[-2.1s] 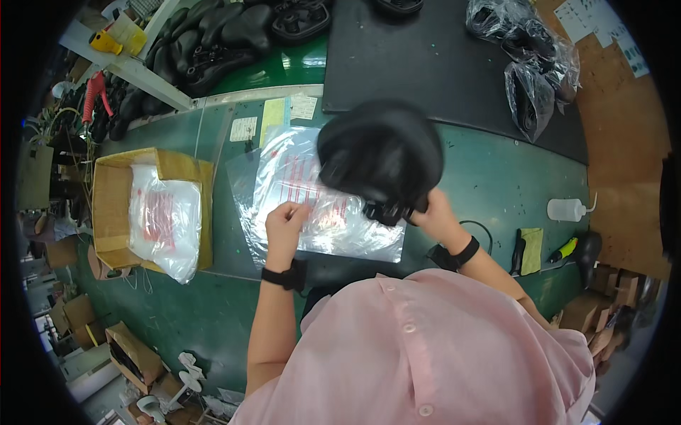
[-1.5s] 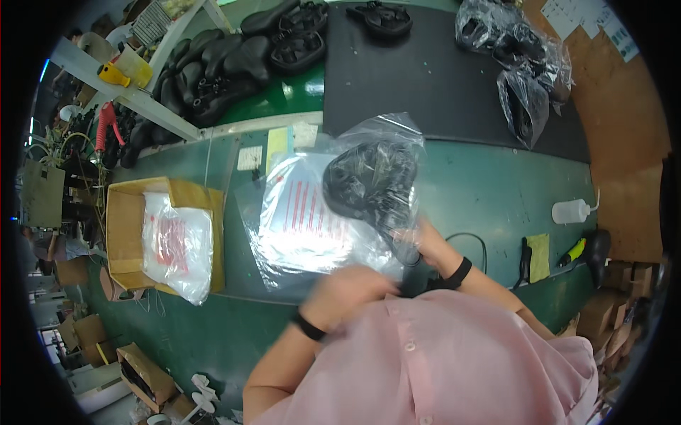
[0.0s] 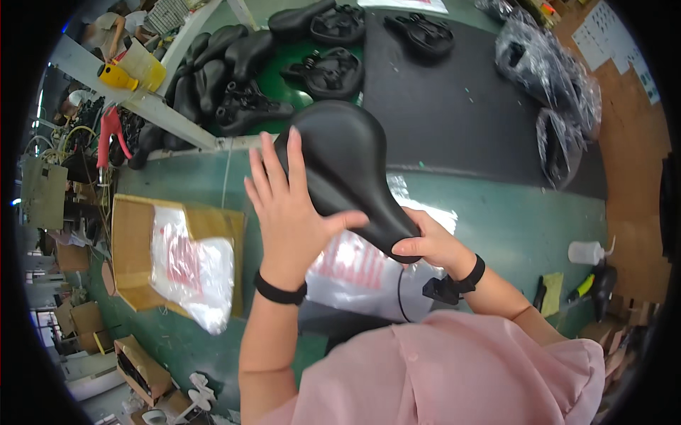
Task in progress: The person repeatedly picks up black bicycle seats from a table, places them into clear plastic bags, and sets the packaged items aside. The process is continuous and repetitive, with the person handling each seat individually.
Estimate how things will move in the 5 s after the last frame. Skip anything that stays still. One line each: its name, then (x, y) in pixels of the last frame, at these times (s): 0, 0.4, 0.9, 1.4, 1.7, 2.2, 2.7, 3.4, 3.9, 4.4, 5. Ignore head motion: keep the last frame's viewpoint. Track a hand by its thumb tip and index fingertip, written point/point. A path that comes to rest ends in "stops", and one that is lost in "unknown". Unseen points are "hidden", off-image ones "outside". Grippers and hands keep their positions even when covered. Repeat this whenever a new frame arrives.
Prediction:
black bicycle seat: (343, 170) (472, 255) (488, 250) (486, 254) (441, 244) (437, 221) (385, 267) (568, 118) hidden hidden hidden
black bicycle seat: (248, 109) (248, 109) (248, 109) (248, 109) (248, 109) (248, 109) (248, 109) (248, 109) (279, 108) (460, 216) (498, 280)
clear plastic bag with red print: (356, 260) (356, 260) (372, 255) (372, 259) (369, 265) (382, 268) (392, 284) (568, 120) hidden hidden hidden
clear plastic bag with red print: hidden hidden hidden hidden hidden hidden hidden (372, 252) (372, 252) (348, 250) (344, 232)
left hand: (362, 215)/(296, 132) (404, 234)/(405, 214) (423, 276)/(423, 264) (392, 261)/(389, 270) (403, 270)/(402, 268) (306, 267)/(312, 265) (390, 307)/(397, 296) (372, 290)/(374, 275) (364, 289)/(357, 263) (408, 287)/(402, 257) (397, 264)/(395, 267)
right hand: (392, 247)/(378, 223) (494, 309)/(497, 275) (495, 287)/(516, 261) (485, 281)/(479, 271) (448, 291)/(442, 262) (440, 263)/(447, 235) (426, 289)/(420, 268) (539, 131)/(526, 117) (322, 131)/(331, 109) (485, 246)/(440, 252) (479, 299)/(497, 269)

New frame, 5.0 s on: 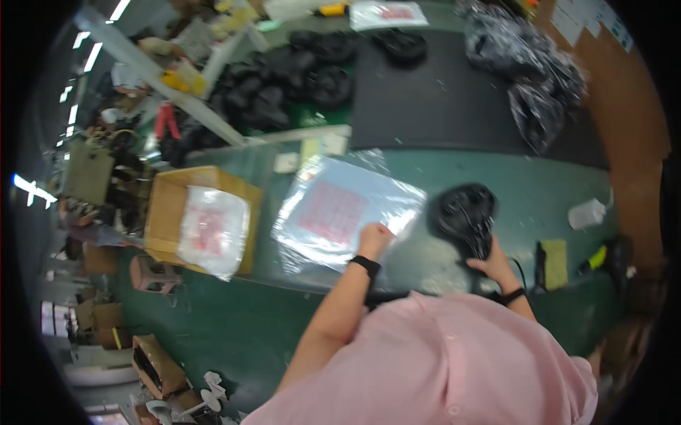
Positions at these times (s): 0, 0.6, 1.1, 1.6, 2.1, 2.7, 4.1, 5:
black bicycle seat: (466, 218) (457, 202) (369, 189) (378, 193) (372, 193) hidden hidden hidden
black bicycle seat: hidden (276, 112) (276, 112) (276, 112) (276, 112) (276, 109) (461, 203) (396, 167)
clear plastic bag with red print: (346, 215) (342, 211) (340, 215) (356, 225) (383, 201) hidden hidden hidden
clear plastic bag with red print: hidden hidden hidden hidden (331, 212) (331, 212) (326, 208) (353, 217)
left hand: (389, 234)/(387, 237) (388, 229)/(379, 230) (372, 230)/(368, 232) (330, 225)/(334, 228) (409, 284)/(420, 276) (365, 250)/(361, 226) (361, 208)/(353, 217) (302, 224)/(307, 224)
right hand: (469, 263)/(487, 235) (462, 239)/(460, 228) (384, 224)/(385, 212) (416, 234)/(417, 203) (397, 232)/(402, 214) (321, 107)/(308, 90) (460, 236)/(455, 231) (410, 212)/(414, 183)

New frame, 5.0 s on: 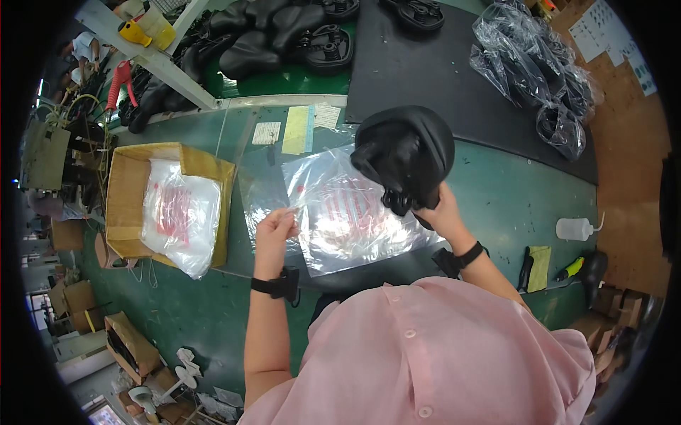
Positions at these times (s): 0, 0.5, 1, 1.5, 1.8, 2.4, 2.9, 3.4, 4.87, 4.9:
black bicycle seat: (405, 157) (367, 204) (374, 195) (398, 160) (535, 63) hidden hidden hidden hidden hidden
black bicycle seat: (250, 55) (250, 55) (250, 55) (250, 55) (250, 55) (246, 56) (425, 139) (459, 191) (349, 209) (349, 213)
clear plastic bag with red print: (351, 210) (365, 202) (367, 181) (403, 164) (538, 66) hidden hidden hidden hidden hidden
clear plastic bag with red print: hidden hidden hidden (339, 167) (339, 167) (339, 167) (306, 161) (295, 196) (351, 217) (353, 221)
left hand: (288, 214)/(294, 212) (365, 237)/(368, 220) (384, 235)/(391, 223) (449, 253)/(448, 242) (322, 206)/(307, 197) (263, 206)/(241, 189) (309, 202)/(295, 177) (364, 199)/(362, 200) (300, 193)/(309, 189) (300, 192)/(309, 189)
right hand: (414, 209)/(422, 177) (403, 240)/(403, 218) (411, 238)/(424, 189) (432, 192)/(438, 171) (527, 96)/(521, 94) (266, 71)/(271, 50) (482, 183)/(449, 185) (464, 210)/(447, 212) (392, 224)/(384, 197) (390, 226)/(381, 199)

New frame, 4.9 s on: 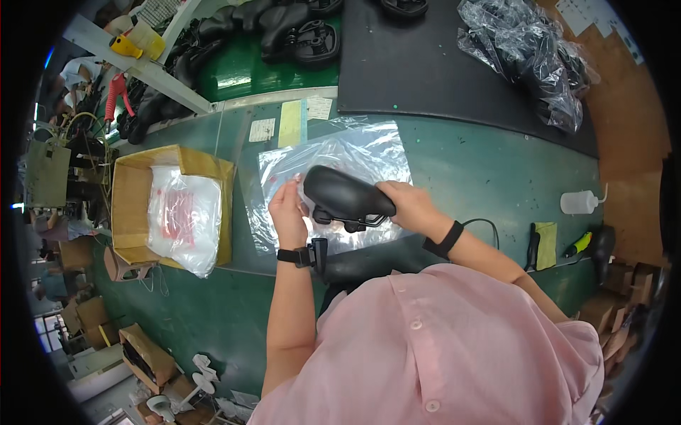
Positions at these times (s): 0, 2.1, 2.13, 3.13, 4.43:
black bicycle seat: (281, 25) (435, 190) (441, 194) (477, 177) (363, 204)
left hand: (299, 182)/(307, 179) (438, 188)/(422, 113) (445, 195)/(435, 119) (417, 215)/(407, 189) (338, 197)/(345, 192)
right hand: (391, 209)/(380, 183) (445, 183)/(425, 183) (450, 185)/(429, 184) (474, 219)/(500, 192) (401, 230)/(400, 205)

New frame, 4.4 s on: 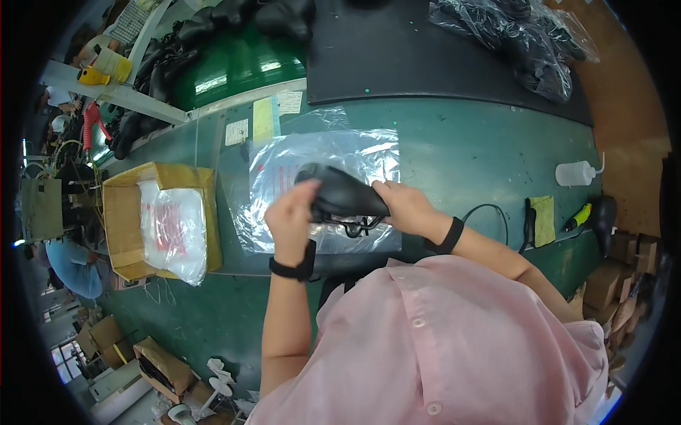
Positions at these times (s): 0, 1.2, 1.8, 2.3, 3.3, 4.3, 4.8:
black bicycle seat: (285, 18) (266, 12) (416, 126) (440, 156) (350, 127) (386, 87) hidden
clear plastic bag with red print: hidden (296, 184) (286, 177) (288, 183) (304, 197) (399, 107) hidden
left hand: (308, 195)/(315, 188) (274, 205)/(257, 183) (354, 194)/(339, 169) (326, 184)/(322, 186) (277, 198)/(283, 195) (408, 241)/(422, 216) (292, 212)/(275, 190)
right hand: (383, 219)/(378, 193) (291, 39)/(291, 11) (468, 162)/(427, 165) (444, 195)/(433, 186) (390, 188)/(383, 152) (428, 127)/(423, 116) (283, 15)/(287, 22)

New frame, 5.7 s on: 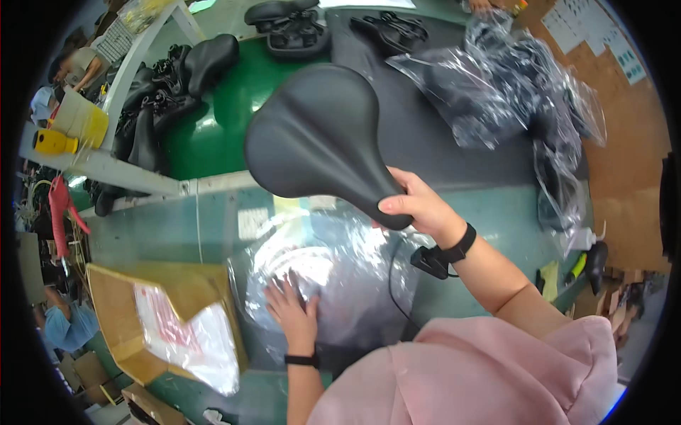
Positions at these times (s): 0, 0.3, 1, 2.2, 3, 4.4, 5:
black bicycle seat: (319, 138) (435, 285) (480, 236) (402, 254) (390, 303) hidden hidden
black bicycle seat: (211, 61) (211, 61) (211, 61) (211, 61) (211, 61) (243, 61) (481, 253)
clear plastic bag with red print: (325, 276) (325, 276) (320, 276) (343, 292) (377, 311) hidden hidden
left hand: (319, 299)/(286, 277) (425, 284)/(399, 227) (377, 296)/(371, 296) (328, 310)/(331, 310) (385, 358)/(390, 347) (348, 308)/(332, 286) (350, 288)/(329, 267)
right hand: (380, 204)/(363, 180) (464, 329)/(446, 293) (477, 282)/(494, 256) (406, 293)/(404, 267) (425, 329)/(414, 301) (276, 65)/(252, 51) (506, 264)/(473, 260)

